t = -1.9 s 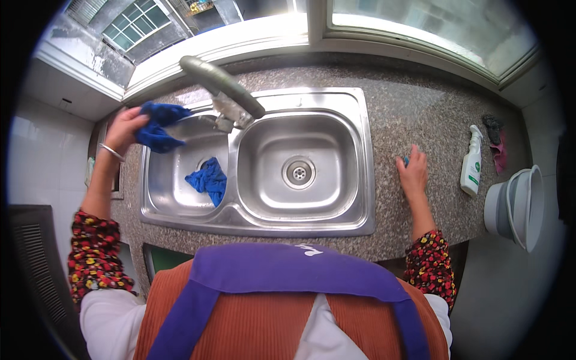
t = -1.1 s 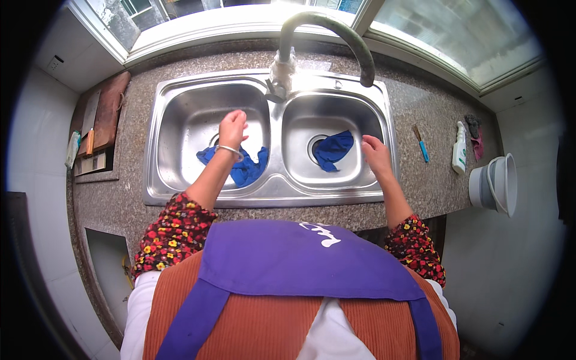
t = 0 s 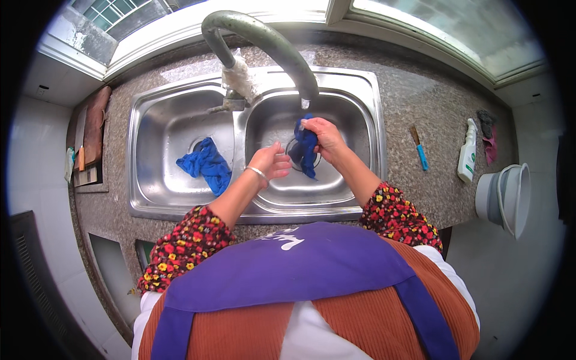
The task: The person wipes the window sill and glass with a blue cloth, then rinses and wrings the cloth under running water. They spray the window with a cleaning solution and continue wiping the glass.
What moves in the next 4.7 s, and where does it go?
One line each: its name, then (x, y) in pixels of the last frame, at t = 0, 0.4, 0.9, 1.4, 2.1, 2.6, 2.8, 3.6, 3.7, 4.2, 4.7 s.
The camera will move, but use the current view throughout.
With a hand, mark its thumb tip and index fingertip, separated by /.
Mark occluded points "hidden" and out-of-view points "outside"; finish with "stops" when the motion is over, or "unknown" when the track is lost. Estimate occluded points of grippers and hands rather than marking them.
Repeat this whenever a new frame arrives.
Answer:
small blue cloth: (306, 144) (299, 149) (299, 140) (304, 156) (305, 156) (301, 157) (303, 155) (308, 158) (309, 159) (315, 148) (304, 153)
left hand: (277, 140)/(285, 151) (275, 123)/(281, 127) (281, 120)/(286, 113) (292, 133)/(302, 138) (304, 145)/(309, 149) (301, 127)/(312, 137) (301, 128)/(312, 134) (305, 123)/(315, 133) (309, 126)/(317, 131) (320, 121)/(318, 130) (304, 136)/(311, 145)
right hand: (302, 128)/(302, 130) (317, 162)/(319, 152) (316, 119)/(310, 119) (297, 131)/(301, 139) (312, 129)/(308, 132) (295, 138)/(302, 142) (299, 136)/(304, 143) (289, 140)/(291, 135) (300, 119)/(302, 120) (321, 124)/(310, 128) (307, 130)/(312, 135)

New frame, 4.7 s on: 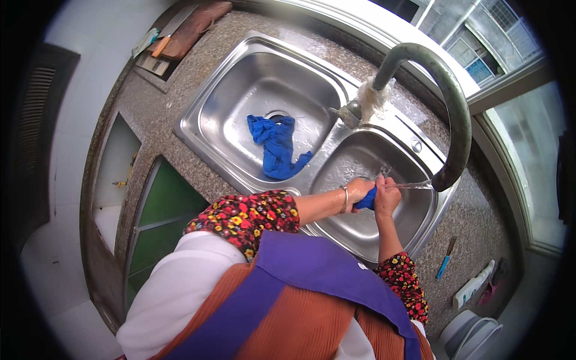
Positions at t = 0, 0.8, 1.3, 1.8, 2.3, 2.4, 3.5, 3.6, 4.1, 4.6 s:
small blue cloth: (367, 198) (380, 183) stops
large blue cloth: (277, 146) (270, 129) (396, 217) (377, 195) (383, 193) (372, 195) (324, 184) (324, 181) (320, 177) (333, 188)
left hand: (375, 182)/(374, 193) (260, 100)/(268, 105) (389, 226)/(403, 208) (378, 162)/(375, 164) (368, 196)/(365, 195) (374, 186)/(374, 183) (375, 184)/(374, 193) (376, 181)/(375, 189) (366, 178)/(369, 189) (365, 170)/(366, 180)
right hand: (379, 177)/(379, 185) (373, 207)/(376, 197) (362, 206)/(382, 182) (412, 207)/(399, 191) (411, 204)/(396, 193) (408, 201)/(395, 184) (387, 176)/(381, 183) (388, 175)/(380, 182) (372, 175)/(370, 182) (366, 181)/(364, 186)

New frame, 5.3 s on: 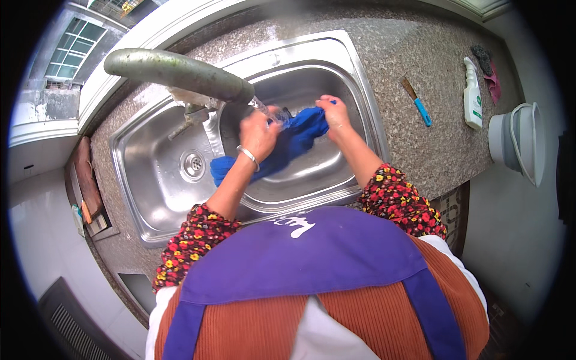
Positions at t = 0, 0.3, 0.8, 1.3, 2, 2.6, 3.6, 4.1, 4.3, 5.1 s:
large blue cloth: (286, 142) (242, 164) (243, 159) (260, 159) (248, 139) (300, 142) (293, 138) (288, 143) (283, 140) (280, 141)
left hand: (279, 115)/(275, 113) (270, 125)/(290, 134) (280, 125)/(287, 129) (301, 166)/(296, 170) (306, 120)/(313, 122) (285, 136)/(300, 138) (284, 141)/(293, 143) (281, 161)/(283, 131) (249, 142)/(247, 126) (206, 172)/(207, 161)
right hand: (317, 101)/(318, 98) (269, 151)/(276, 152) (272, 139)/(277, 142) (287, 133)/(285, 133) (283, 125)/(293, 132) (306, 108)/(303, 110) (311, 93)/(312, 87) (299, 140)/(297, 134) (330, 116)/(322, 113) (367, 105)/(368, 99)

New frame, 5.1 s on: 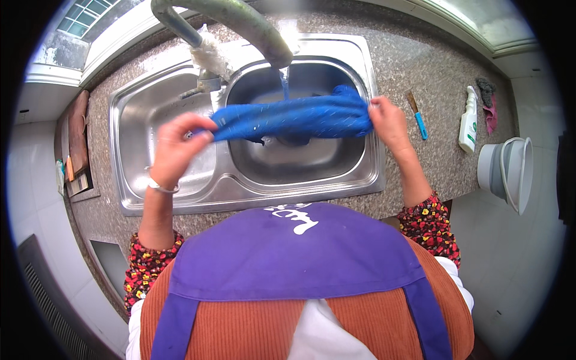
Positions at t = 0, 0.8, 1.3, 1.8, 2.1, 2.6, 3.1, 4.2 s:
small blue cloth: (293, 139) (293, 139) (289, 136) (287, 134) (286, 133) (293, 121) (303, 106) (445, 138)
large blue cloth: (292, 119) (268, 133) (284, 126) (273, 144) (250, 126) (266, 121) (266, 121) (274, 129)
left hand: (210, 138)/(212, 128) (258, 113)/(283, 119) (250, 122)/(253, 136) (260, 133)/(273, 138) (229, 121)/(245, 119) (284, 103)/(305, 109) (294, 88)/(301, 99) (260, 118)/(250, 110)
right hand: (371, 109)/(373, 104) (259, 161)/(258, 156) (318, 114)/(325, 105) (267, 113)/(275, 115) (291, 145)/(287, 132) (295, 132)/(297, 123) (302, 87)/(294, 86) (291, 132)/(298, 125)

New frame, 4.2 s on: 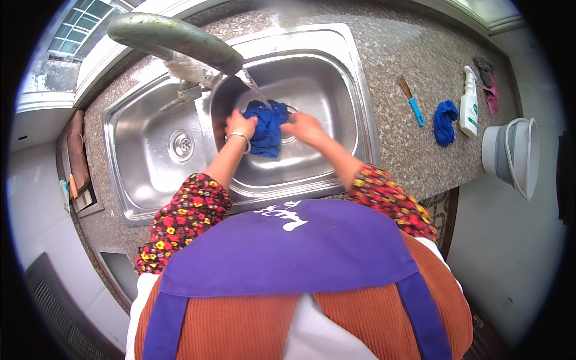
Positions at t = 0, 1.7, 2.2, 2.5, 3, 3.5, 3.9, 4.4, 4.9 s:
large blue cloth: (265, 128) (254, 127) (264, 119) (253, 121) (260, 121) (278, 125) (257, 132) (272, 121) (259, 130)
left hand: (251, 118)/(240, 111) (243, 108)/(268, 120) (250, 126)/(257, 137) (247, 111)/(266, 118) (248, 126)/(255, 138) (258, 120)/(265, 125) (238, 113)/(249, 123) (242, 121)/(248, 119) (246, 108)/(260, 117)
right hand: (282, 130)/(289, 121) (229, 156)/(238, 154) (285, 112)/(290, 105) (231, 148)/(238, 146) (270, 126)/(274, 126) (296, 91)/(298, 91) (238, 134)/(239, 131) (294, 96)/(295, 92) (224, 133)/(233, 133)

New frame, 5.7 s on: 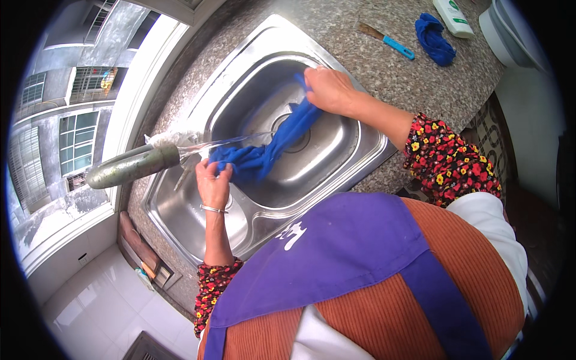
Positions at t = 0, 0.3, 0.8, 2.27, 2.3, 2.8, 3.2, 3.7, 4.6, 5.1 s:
large blue cloth: (268, 148) (268, 149) (244, 166) (251, 161) (249, 161) (234, 171) (260, 145) (270, 161) (282, 146) (285, 125)
left hand: (230, 168)/(220, 165) (196, 180)/(199, 180) (231, 180)/(227, 157) (194, 171)/(201, 161) (194, 174)/(200, 163) (178, 201)/(177, 178) (243, 162)/(225, 149) (244, 150)/(280, 151) (252, 145)/(282, 136) (276, 135)/(285, 132)
right hand: (311, 91)/(311, 83) (322, 87)/(326, 80) (269, 159)/(244, 137) (276, 97)/(268, 98) (281, 106)/(275, 107) (279, 133)/(279, 133) (249, 107)/(249, 110) (247, 206)/(248, 204) (268, 111)/(265, 112) (267, 106)/(273, 92)

